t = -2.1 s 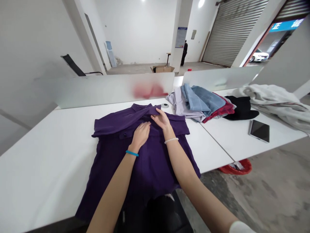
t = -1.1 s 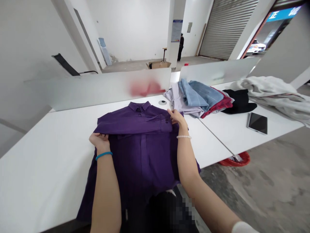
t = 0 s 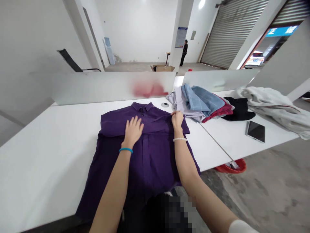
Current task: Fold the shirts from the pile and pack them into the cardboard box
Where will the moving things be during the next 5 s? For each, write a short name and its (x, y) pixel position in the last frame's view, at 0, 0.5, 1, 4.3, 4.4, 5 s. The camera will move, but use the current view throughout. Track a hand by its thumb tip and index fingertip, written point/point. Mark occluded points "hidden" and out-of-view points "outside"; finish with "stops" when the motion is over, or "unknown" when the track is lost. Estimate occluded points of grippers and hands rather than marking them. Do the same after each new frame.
purple button-up shirt: (142, 154) (142, 154) (143, 154) (143, 149) (143, 142) (140, 132)
left hand: (141, 124)/(139, 120) (139, 127)/(137, 121) (119, 128)/(111, 124) (53, 161)/(67, 151) (74, 131)/(86, 125) (111, 127)/(104, 124)
right hand: (174, 116)/(170, 115) (143, 124)/(144, 118) (155, 123)/(155, 117) (200, 120)/(191, 118) (199, 112)/(188, 107) (161, 122)/(163, 117)

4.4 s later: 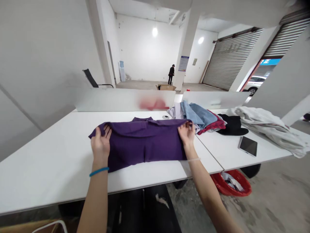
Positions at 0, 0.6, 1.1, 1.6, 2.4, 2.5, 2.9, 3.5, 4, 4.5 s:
purple button-up shirt: (144, 142) (142, 138) (143, 138) (143, 139) (143, 143) (143, 147) (146, 155) (144, 155) (144, 154) (142, 158)
left hand: (97, 127)/(104, 125) (119, 131)/(113, 128) (134, 150)/(127, 142) (123, 161)/(124, 149) (99, 174)/(110, 159) (98, 182)/(110, 164) (117, 176)/(121, 158) (139, 154)/(139, 147) (137, 144)/(133, 136) (141, 137)/(142, 132)
right hand: (192, 122)/(184, 118) (161, 131)/(164, 126) (165, 142)/(165, 135) (187, 153)/(177, 145) (189, 155)/(181, 148) (192, 159)/(183, 152) (183, 170)/(179, 154) (150, 158)/(149, 148) (161, 144)/(160, 136) (134, 145)/(132, 136)

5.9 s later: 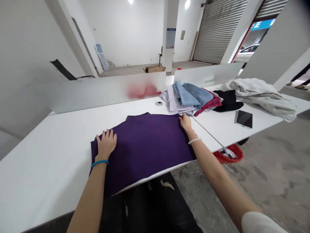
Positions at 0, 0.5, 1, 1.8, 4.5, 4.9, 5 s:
purple button-up shirt: (143, 149) (142, 148) (143, 147) (139, 149) (116, 157) (119, 156) (119, 158)
left hand: (115, 136)/(112, 130) (112, 135)/(109, 130) (113, 137)/(105, 132) (187, 162)/(186, 152) unknown
right hand: (180, 118)/(180, 118) (171, 119)/(170, 115) (180, 129)/(179, 122) (198, 160)/(190, 163) (147, 181)/(136, 158) (150, 174)/(138, 159) (151, 175)/(138, 160)

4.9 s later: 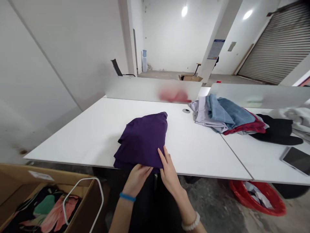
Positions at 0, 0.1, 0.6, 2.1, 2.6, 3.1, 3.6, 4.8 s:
purple button-up shirt: (144, 141) (144, 142) (145, 141) (145, 147) (146, 150) stops
left hand: (144, 161)/(147, 162) (134, 167)/(138, 164) (121, 159)/(125, 150) (142, 142)/(139, 134) (142, 143)/(138, 135) (139, 127)/(137, 123) (125, 126)/(124, 128) (129, 126)/(124, 130)
right hand: (164, 166)/(159, 149) (164, 167)/(159, 150) (167, 170)/(157, 151) (155, 145)/(155, 135) (153, 121)/(157, 115) (152, 123)/(156, 117) unknown

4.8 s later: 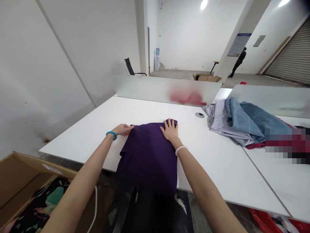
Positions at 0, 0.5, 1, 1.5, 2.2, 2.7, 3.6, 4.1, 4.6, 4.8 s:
purple button-up shirt: (150, 157) (150, 157) (149, 156) (150, 156) (150, 156) (154, 154) (124, 153) outside outside outside
left hand: (136, 128)/(131, 132) (138, 126)/(137, 129) (135, 126)/(132, 124) (132, 136)/(130, 129) (139, 133)/(137, 131) (144, 133)/(141, 126) (112, 129)/(114, 122) outside outside (49, 222)/(43, 213)
right hand: (161, 126)/(165, 121) (161, 126)/(165, 121) (161, 126)/(165, 121) (162, 126)/(166, 119) (173, 139)/(176, 131) (184, 195)/(173, 191) (154, 168)/(155, 148) (52, 185)/(45, 168) (63, 215)/(61, 211) (65, 211)/(66, 211)

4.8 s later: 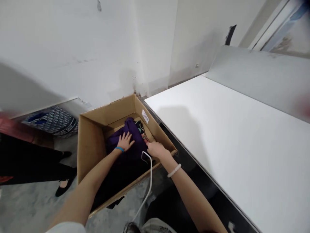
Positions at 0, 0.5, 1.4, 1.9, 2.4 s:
purple button-up shirt: (128, 145) (129, 145) (128, 143) (143, 159) hidden
left hand: (134, 143)/(132, 135) (133, 138)/(129, 133) (133, 139)/(122, 134) (136, 99)/(135, 94) outside
right hand: (150, 149)/(148, 148) (148, 149)/(147, 148) (148, 139)/(145, 138) (193, 153)/(189, 144) unknown

